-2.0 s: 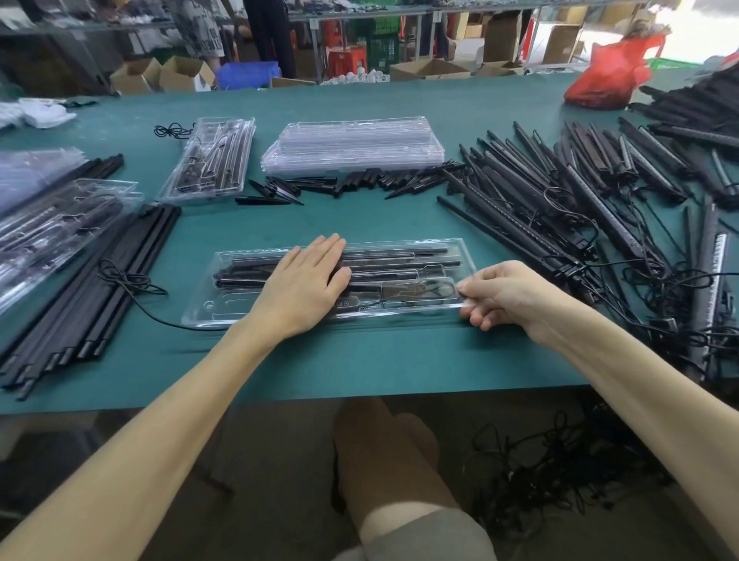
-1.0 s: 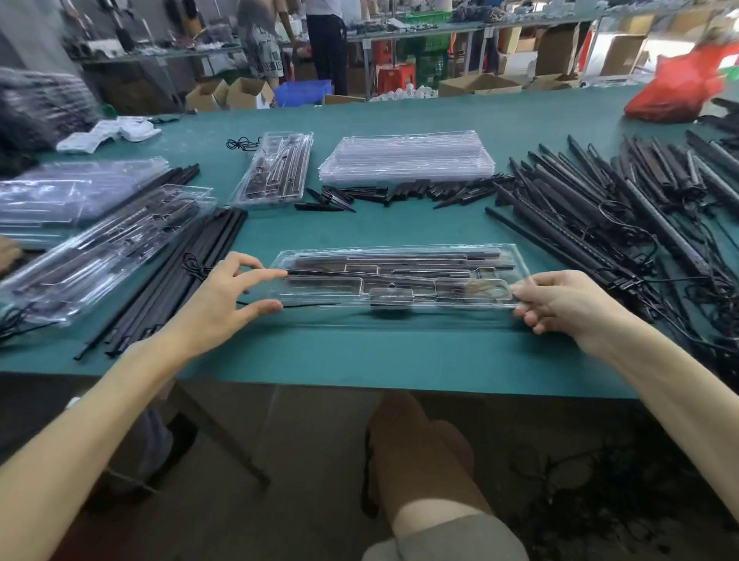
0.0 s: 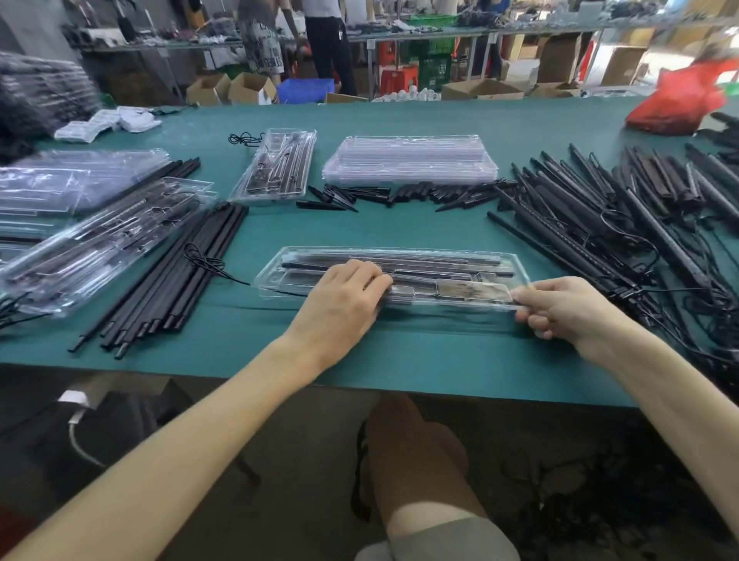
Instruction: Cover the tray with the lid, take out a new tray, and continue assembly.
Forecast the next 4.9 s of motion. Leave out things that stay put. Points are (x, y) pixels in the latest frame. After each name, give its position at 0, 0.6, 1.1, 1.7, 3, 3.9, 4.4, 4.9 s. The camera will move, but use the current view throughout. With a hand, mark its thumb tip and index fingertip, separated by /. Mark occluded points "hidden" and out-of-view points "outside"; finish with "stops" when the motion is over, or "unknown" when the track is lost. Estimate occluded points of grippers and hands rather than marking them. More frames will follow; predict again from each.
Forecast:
clear plastic tray filled with black rods: (393, 279) (410, 275) (414, 282) (418, 278) (418, 284) (407, 323) (404, 285) (413, 217)
left hand: (372, 305)/(384, 282) (375, 276)/(380, 274) (379, 278)/(375, 275) (382, 278)/(377, 270) (380, 294)/(379, 282) (348, 284)/(377, 268) (327, 253)/(308, 213) (328, 264)/(328, 263)
right hand: (510, 297)/(509, 306) (492, 259)/(501, 244) (440, 286)/(420, 286) (425, 279)/(428, 276) (424, 292)/(428, 285) (485, 297)/(486, 318) (459, 330)/(446, 338) (464, 266)/(452, 287)

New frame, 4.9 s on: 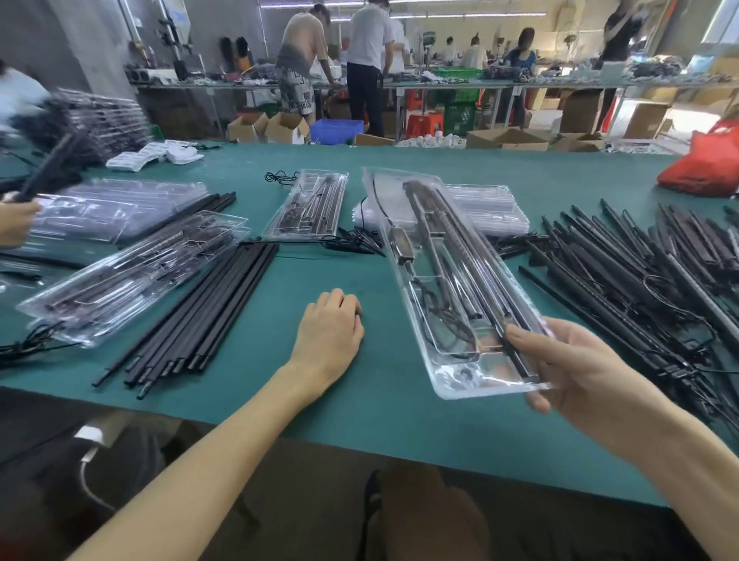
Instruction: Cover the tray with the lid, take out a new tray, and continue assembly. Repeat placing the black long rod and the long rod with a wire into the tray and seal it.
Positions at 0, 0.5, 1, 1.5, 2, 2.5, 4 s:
clear plastic tray filled with black rods: (450, 278) (369, 110) (311, 187) (311, 199) (317, 200) stops
left hand: (356, 311)/(356, 310) (359, 303)/(356, 303) (356, 302)/(357, 304) (354, 303)/(355, 307) (355, 305)/(356, 305) (357, 303)/(354, 304) (434, 207)/(443, 213)
right hand: (505, 337)/(488, 353) (408, 138)/(391, 149) (315, 200)/(310, 204) (298, 218)/(319, 219) (349, 231)/(350, 215) (392, 274)/(388, 265) (508, 341)/(512, 335)

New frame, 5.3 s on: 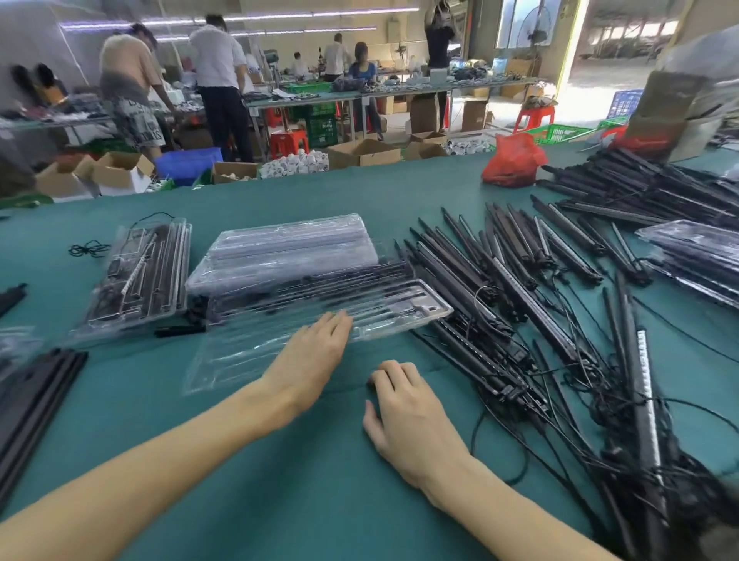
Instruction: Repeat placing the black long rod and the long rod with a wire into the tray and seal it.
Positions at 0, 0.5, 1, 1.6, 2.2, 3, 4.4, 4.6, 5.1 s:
empty clear plastic clamshell tray: (318, 330) (301, 386) (280, 437) (285, 426) stops
black long rod set with wire: hidden hidden hidden (661, 383) (661, 383) (561, 334) (486, 291) (489, 275) (587, 252)
left hand: (305, 360)/(348, 310) (320, 445)/(337, 388) (317, 515)/(327, 456) (349, 437)/(337, 390) (373, 402)/(340, 352) stops
right hand: (368, 400)/(372, 391) (378, 403)/(379, 378) (439, 370)/(420, 366) (536, 303)/(528, 293) (605, 282)/(590, 280) (549, 313)/(559, 316) (472, 262)/(461, 282) (481, 260)/(474, 280) (566, 257)/(558, 269)

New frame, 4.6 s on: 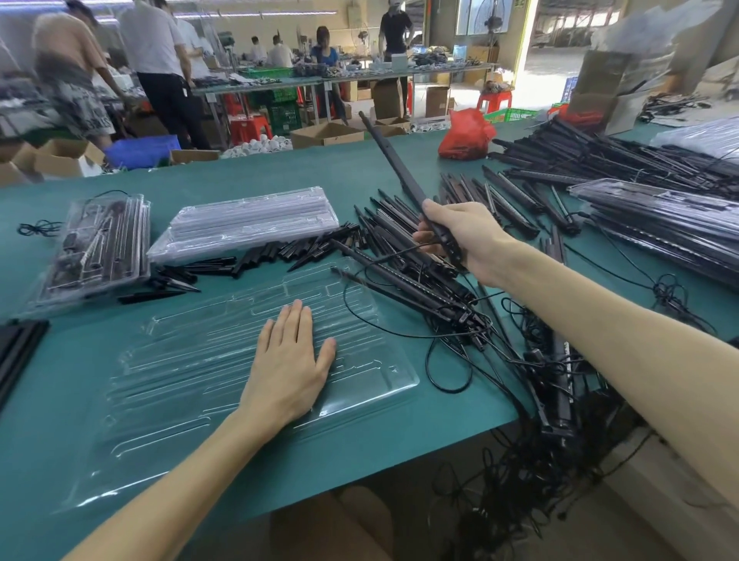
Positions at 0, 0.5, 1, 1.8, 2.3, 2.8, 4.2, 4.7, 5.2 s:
black long rod set with wire: (416, 194) (502, 183) (508, 209) (499, 242) (499, 242) hidden hidden hidden hidden
black long rod set with wire: hidden (417, 241) (417, 241) (417, 241) (415, 240) (423, 229) (424, 233) (459, 223) (480, 178)
black long rod set with wire: (401, 287) (401, 287) (401, 287) (401, 287) (401, 287) (401, 287) (401, 287) (415, 300) (393, 297)
left hand: (329, 337)/(303, 302) (330, 337)/(305, 302) (330, 335)/(304, 300) (330, 336)/(305, 301) (329, 335)/(304, 300) (329, 336)/(305, 303) (331, 341)/(336, 307) (483, 338)/(445, 311) (445, 341)/(438, 318)
right hand: (423, 204)/(419, 224) (497, 201)/(491, 212) (518, 245)/(528, 228) (432, 253)/(422, 247) (429, 266)/(448, 268) (454, 235)/(447, 250) (442, 234)/(435, 240) (487, 227)/(476, 234) (517, 191)/(502, 196)

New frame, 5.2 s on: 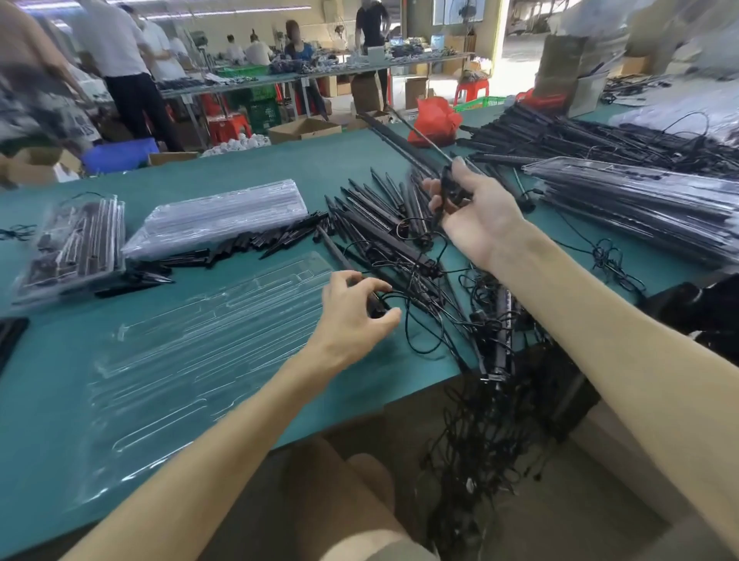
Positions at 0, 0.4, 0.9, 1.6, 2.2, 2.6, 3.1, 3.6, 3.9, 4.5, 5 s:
black long rod set with wire: (418, 156) (368, 177) (403, 217) (396, 236) (393, 244) stops
black long rod set with wire: (350, 273) (347, 295) (351, 290) (344, 270) (329, 268) (318, 250) (334, 274) (325, 265) (320, 267) (318, 254) (310, 239)
left hand: (397, 309)/(392, 290) (416, 291)/(415, 279) (414, 357)/(400, 284) (383, 291)/(383, 262) (370, 280)/(368, 266) (354, 253)/(351, 237) (394, 299)/(388, 277) (390, 274)/(384, 270) (383, 270)/(376, 268) (378, 245)/(368, 245) (366, 218)/(359, 221)
right hand: (452, 167)/(441, 172) (396, 180)/(387, 189) (424, 226)/(418, 235) (418, 265)/(414, 251) (400, 296)/(410, 299) (399, 302)/(399, 313) (349, 201)/(344, 212) (380, 217)/(379, 233) (406, 311)/(417, 336) (388, 339)/(402, 339) (394, 286)/(395, 307)

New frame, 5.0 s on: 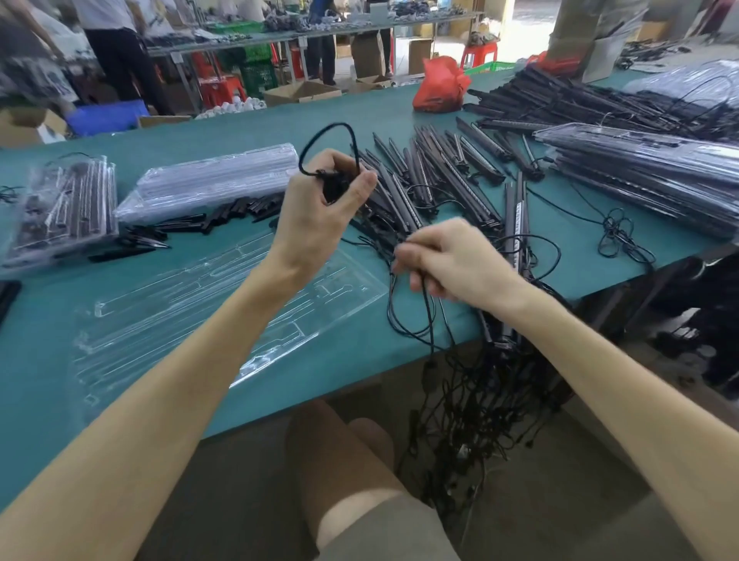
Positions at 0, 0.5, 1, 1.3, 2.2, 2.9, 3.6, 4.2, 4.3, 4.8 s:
black long rod set with wire: (312, 199) (331, 246) (336, 242) (312, 203) (305, 201) (306, 212) (304, 228) (303, 232) (303, 229) (363, 238)
left hand: (372, 176)/(364, 180) (407, 278)/(410, 275) (414, 267)/(412, 268) (369, 179)/(370, 183) (363, 181)/(351, 165) (352, 200)/(348, 186) (358, 222)/(354, 208) (362, 237)/(357, 219) (357, 233)/(357, 220) (409, 257)/(406, 242)
right hand: (399, 250)/(399, 273) (422, 206)/(414, 233) (407, 162)/(393, 165) (399, 231)/(384, 265) (347, 236)/(354, 256) (408, 287)/(452, 284) (408, 194)/(408, 177) (333, 193)/(331, 182) (341, 153)/(340, 138) (409, 195)/(369, 200)

